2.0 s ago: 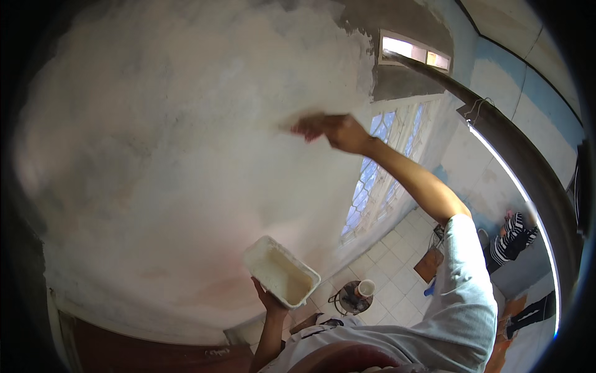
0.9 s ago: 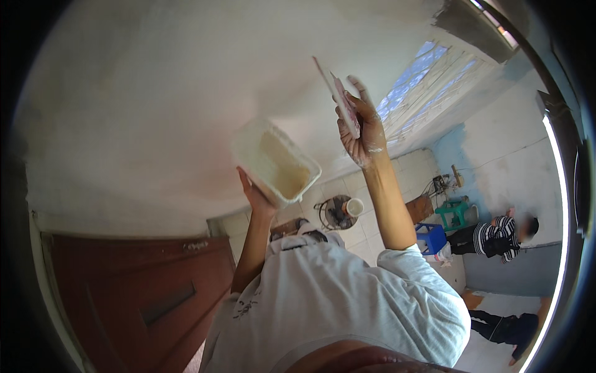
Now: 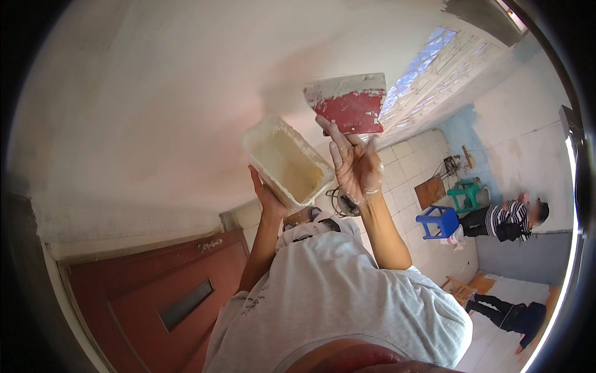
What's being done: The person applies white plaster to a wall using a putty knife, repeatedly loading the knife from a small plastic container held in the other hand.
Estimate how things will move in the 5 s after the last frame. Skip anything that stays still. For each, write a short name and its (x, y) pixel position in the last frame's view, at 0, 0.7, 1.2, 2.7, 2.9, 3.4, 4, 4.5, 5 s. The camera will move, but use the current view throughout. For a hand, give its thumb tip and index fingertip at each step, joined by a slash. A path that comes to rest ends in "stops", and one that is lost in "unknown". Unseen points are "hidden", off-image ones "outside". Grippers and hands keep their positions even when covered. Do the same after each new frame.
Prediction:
red putty knife: (348, 105) hidden outside outside outside outside hidden hidden (322, 103)
left hand: (251, 167)/(274, 153) (263, 162)/(288, 147) (256, 168)/(280, 153) (255, 165)/(279, 151) (253, 167)/(277, 153) (243, 172)/(269, 155) (246, 169)/(270, 153) (249, 164)/(274, 150) (235, 181)/(255, 160)

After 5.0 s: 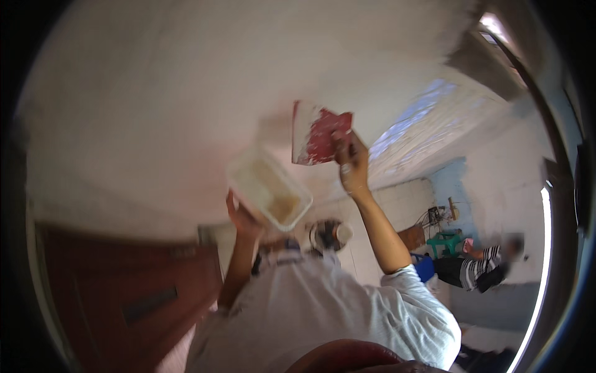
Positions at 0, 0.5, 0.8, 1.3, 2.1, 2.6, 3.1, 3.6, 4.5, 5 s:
red putty knife: (319, 133) (257, 231) (251, 228) (246, 215) (252, 222) (263, 229) (265, 232) (278, 229) (334, 169) outside
white rectangular plastic plaster container: (270, 188) (248, 235) (262, 234) (257, 233) (264, 234) (268, 231) (265, 233) (269, 231) (277, 216) (290, 196)
left hand: (230, 193)/(250, 178) (218, 237)/(239, 214) (219, 244)/(237, 223) (216, 244)/(232, 218) (219, 241)/(240, 219) (226, 243)/(252, 217) (224, 244)/(228, 223) (227, 234)/(244, 213) (254, 207)/(271, 198) (268, 191)/(283, 183)
right hand: (340, 136)/(333, 140) (273, 235)/(264, 224) (265, 231)/(255, 222) (270, 231)/(255, 218) (270, 234)/(255, 222) (281, 233)/(265, 224) (279, 236)/(269, 225) (297, 231)/(283, 218) (347, 169)/(339, 162) (394, 12)/outside

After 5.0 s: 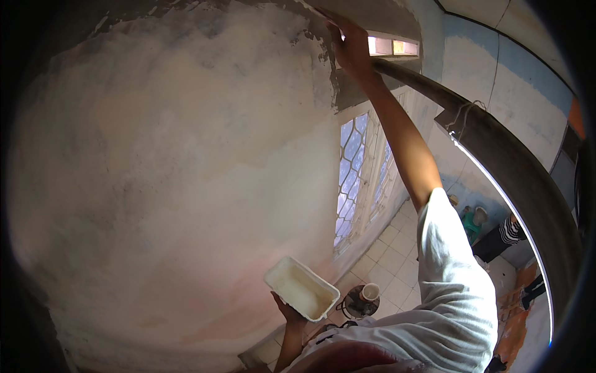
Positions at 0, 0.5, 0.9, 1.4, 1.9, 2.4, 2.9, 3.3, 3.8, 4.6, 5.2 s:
red putty knife: (315, 12) (319, 85) (321, 8) (341, 14) (325, 114) (326, 15) (361, 6) (319, 96) (320, 19) (260, 72) (274, 64)
white rectangular plastic plaster container: (301, 289) (296, 289) (300, 292) (300, 287) (302, 283) (299, 284) (304, 282) (307, 283) (307, 286) (288, 294) (282, 304)
left hand: (274, 294)/(286, 278) (267, 295)/(281, 279) (271, 299)/(284, 281) (268, 295)/(283, 277) (272, 288)/(287, 270) (269, 290)/(282, 273) (273, 287)/(289, 270) (276, 287)/(293, 271) (276, 291)/(292, 275) (259, 303)/(276, 285) (253, 314)/(270, 294)
right hand: (331, 24)/(324, 8) (347, 102)/(326, 88) (338, 21)/(325, 4) (356, 33)/(339, 10) (347, 124)/(330, 107) (336, 26)/(327, 14) (366, 13)/(362, 2) (337, 111)/(327, 93) (333, 42)/(320, 21) (292, 80)/(268, 64) (304, 79)/(282, 62)

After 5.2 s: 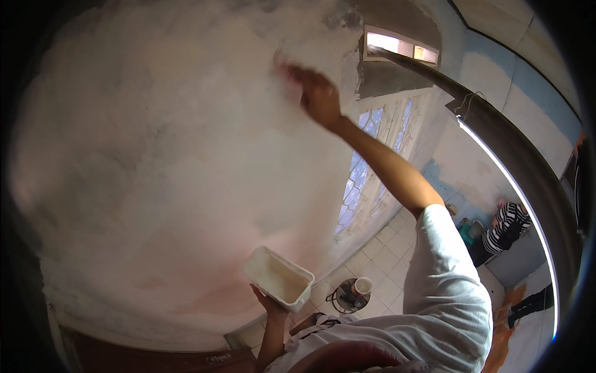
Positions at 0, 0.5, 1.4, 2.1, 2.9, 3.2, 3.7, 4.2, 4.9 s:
red putty knife: (287, 71) outside (286, 108) (263, 83) (262, 146) (310, 6) (349, 12) (254, 127) (250, 117)
white rectangular plastic plaster container: (278, 279) (276, 280) (269, 284) (270, 280) (270, 274) (273, 279) (270, 279) (269, 280) (257, 287)
left hand: (251, 284)/(268, 269) (246, 288)/(261, 273) (241, 291)/(256, 274) (243, 290)/(258, 273) (242, 283)/(258, 266) (243, 288)/(257, 271) (242, 287)/(257, 270) (240, 289)/(255, 272) (231, 296)/(245, 278)
right hand: (311, 85)/(293, 70) (317, 17)/(300, 1) (309, 121)/(286, 107) (293, 90)/(267, 74) (290, 133)/(267, 132) (324, 22)/(311, 3) (347, 19)/(347, 11) (278, 114)/(257, 107) (278, 111)/(255, 100)

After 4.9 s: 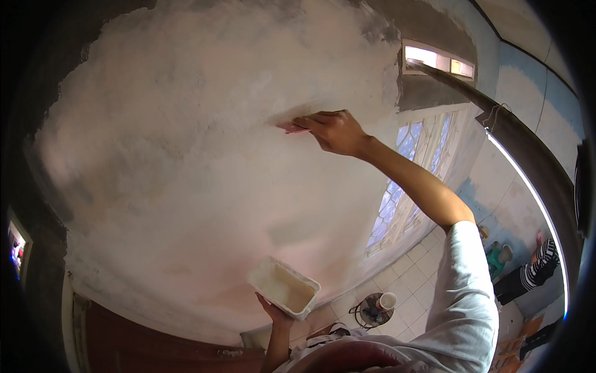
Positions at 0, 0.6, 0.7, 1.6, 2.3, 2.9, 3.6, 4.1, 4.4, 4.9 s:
red putty knife: (292, 125) (305, 131) (311, 172) (347, 84) (313, 153) (306, 126) (282, 77) (296, 9) (284, 129) (272, 106)
white rectangular plastic plaster container: (284, 287) (295, 284) (298, 282) (324, 257) (314, 262) (300, 269) (303, 265) stops
left hand: (257, 293)/(274, 278) (268, 287)/(285, 273) (270, 284)/(288, 271) (298, 258)/(313, 246) (285, 264)/(304, 250) (275, 271)/(292, 257) (274, 268)/(290, 254) (273, 268)/(291, 254) (272, 267)/(291, 251) (276, 269)/(293, 254)
right hand: (319, 120)/(298, 109) (329, 138)/(310, 129) (333, 166)/(315, 161) (364, 100)/(349, 88) (335, 151)/(317, 143) (327, 136)/(311, 119) (303, 90)/(289, 75) (316, 29)/(301, 11) (313, 117)/(289, 109) (293, 119)/(282, 101)

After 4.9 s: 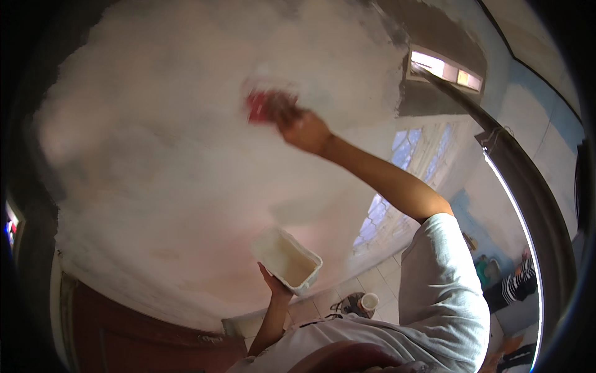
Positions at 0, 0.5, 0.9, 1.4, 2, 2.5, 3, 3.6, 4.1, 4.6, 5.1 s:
red putty knife: (266, 102) (421, 30) (320, 163) (362, 76) (344, 93) (320, 184) (318, 215) (330, 196) (316, 207) (346, 209) (321, 234)
white rectangular plastic plaster container: (288, 260) (301, 259) (303, 258) (300, 257) (297, 259) (295, 260) (279, 255) (290, 257) (286, 268) (277, 282) (285, 273)
left hand: (259, 262)/(276, 248) (273, 257)/(291, 245) stops
right hand: (286, 116)/(277, 97) (411, 30)/(407, 15) (340, 162)/(328, 148) (368, 99)/(371, 78) (363, 111)/(364, 93) (329, 192)/(327, 184) (331, 212)/(327, 208) (342, 202)/(318, 205) (356, 211)/(327, 200) (360, 213)/(347, 222) (329, 215)/(324, 217)

